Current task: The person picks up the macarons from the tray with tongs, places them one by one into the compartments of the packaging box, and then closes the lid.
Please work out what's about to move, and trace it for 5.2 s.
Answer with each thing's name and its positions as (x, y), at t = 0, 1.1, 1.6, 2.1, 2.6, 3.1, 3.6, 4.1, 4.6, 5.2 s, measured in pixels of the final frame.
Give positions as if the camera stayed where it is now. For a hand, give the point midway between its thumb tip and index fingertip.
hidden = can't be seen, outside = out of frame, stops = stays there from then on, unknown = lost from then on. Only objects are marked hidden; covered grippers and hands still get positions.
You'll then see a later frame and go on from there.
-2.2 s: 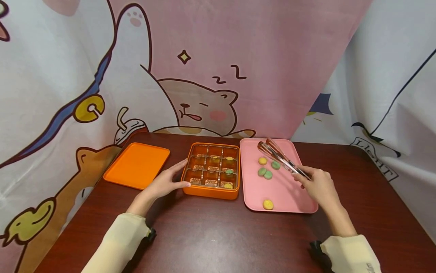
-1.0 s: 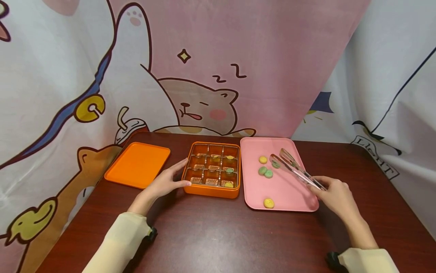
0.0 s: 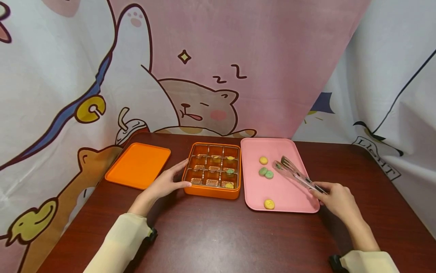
metal tongs: (301, 177) (298, 173) (291, 170) (279, 165) (261, 163) (248, 164) (239, 166) (235, 167) (239, 165) (254, 163)
green macaron: (281, 165) (279, 161) (273, 158) (259, 153) (242, 152) (228, 153) (220, 156) (216, 158) (214, 170) (214, 170)
right hand: (318, 187) (316, 184) (310, 181) (296, 176) (277, 173) (266, 176) (257, 177) (251, 177) (254, 175) (269, 173)

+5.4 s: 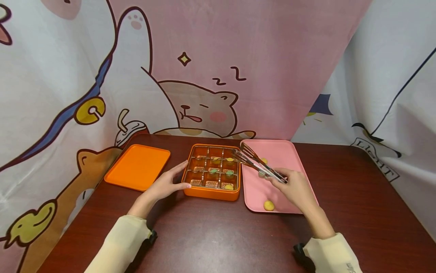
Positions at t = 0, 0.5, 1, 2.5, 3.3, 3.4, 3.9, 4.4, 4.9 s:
metal tongs: (261, 164) (271, 168) (283, 176) (286, 179) (271, 176) (267, 176) (254, 177) (246, 182) (243, 184)
green macaron: (262, 173) (262, 173) (262, 173) (262, 166) (246, 162) (242, 162) (228, 163) (221, 170) (217, 174)
right hand: (275, 175) (288, 178) (300, 186) (303, 187) (287, 185) (284, 185) (272, 186) (263, 192) (260, 195)

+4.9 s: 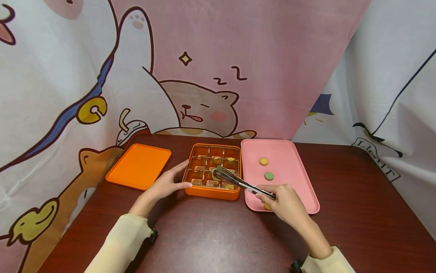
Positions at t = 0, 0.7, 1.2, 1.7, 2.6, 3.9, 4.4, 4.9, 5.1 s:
metal tongs: (243, 184) (252, 179) (276, 179) (295, 183) (296, 189) (288, 183) (269, 178) (238, 179) (231, 180)
green macaron: (218, 174) (211, 183) stops
green macaron: (269, 176) (269, 176) (269, 176) (269, 176) (275, 176) (265, 168) (245, 164) (215, 168) (208, 170)
right hand: (261, 195) (271, 188) (292, 187) (312, 193) (312, 198) (305, 193) (284, 187) (255, 189) (248, 189)

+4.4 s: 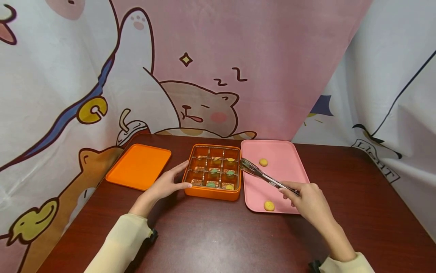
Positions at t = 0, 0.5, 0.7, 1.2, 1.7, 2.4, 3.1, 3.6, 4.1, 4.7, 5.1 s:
metal tongs: (268, 178) (238, 180) (231, 181) (222, 184) (236, 181) (278, 191) (303, 210) (305, 205) (301, 199) (288, 184) (274, 175)
green macaron: (245, 165) (215, 168) (208, 170) (199, 175) (196, 183) stops
yellow macaron: (269, 206) (269, 206) (269, 206) (269, 206) (269, 206) (269, 206) (273, 201) (276, 194) (274, 187) (262, 172) (249, 163)
right hand: (284, 188) (255, 189) (247, 190) (237, 191) (252, 191) (294, 199) (322, 217) (323, 214) (321, 208) (308, 194) (294, 186)

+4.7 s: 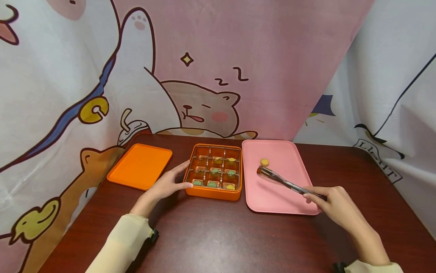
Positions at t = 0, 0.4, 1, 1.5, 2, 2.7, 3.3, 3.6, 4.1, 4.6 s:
metal tongs: (289, 184) (275, 175) (246, 169) (227, 167) (223, 167) (243, 161) (276, 163) (282, 168) (284, 173) (278, 167)
yellow macaron: (263, 172) (250, 163) (224, 158) (205, 158) (196, 168) stops
yellow macaron: (265, 162) (265, 162) (265, 162) (265, 162) (265, 162) (265, 162) (265, 162) (265, 162) (267, 162) (261, 153)
right hand: (310, 194) (295, 186) (264, 179) (243, 174) (238, 173) (260, 174) (291, 177) (297, 181) (299, 185) (293, 178)

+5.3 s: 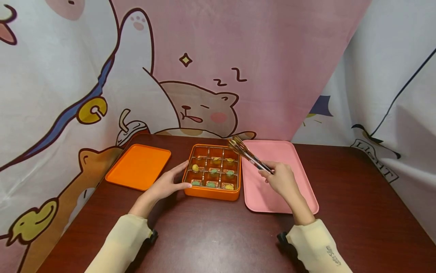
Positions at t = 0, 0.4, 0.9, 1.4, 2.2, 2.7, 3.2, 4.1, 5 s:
metal tongs: (250, 156) (229, 154) (221, 156) (246, 153) (304, 172) (312, 181) (314, 185) stops
orange square lid: (138, 167) (138, 167) (138, 167) (138, 167) (138, 167) (138, 167) (138, 167) (140, 167) (144, 182)
yellow macaron: (233, 143) (212, 142) (202, 157) stops
right hand: (265, 166) (244, 164) (235, 165) (262, 165) (323, 184) (333, 194) (331, 187) (220, 169) (168, 193)

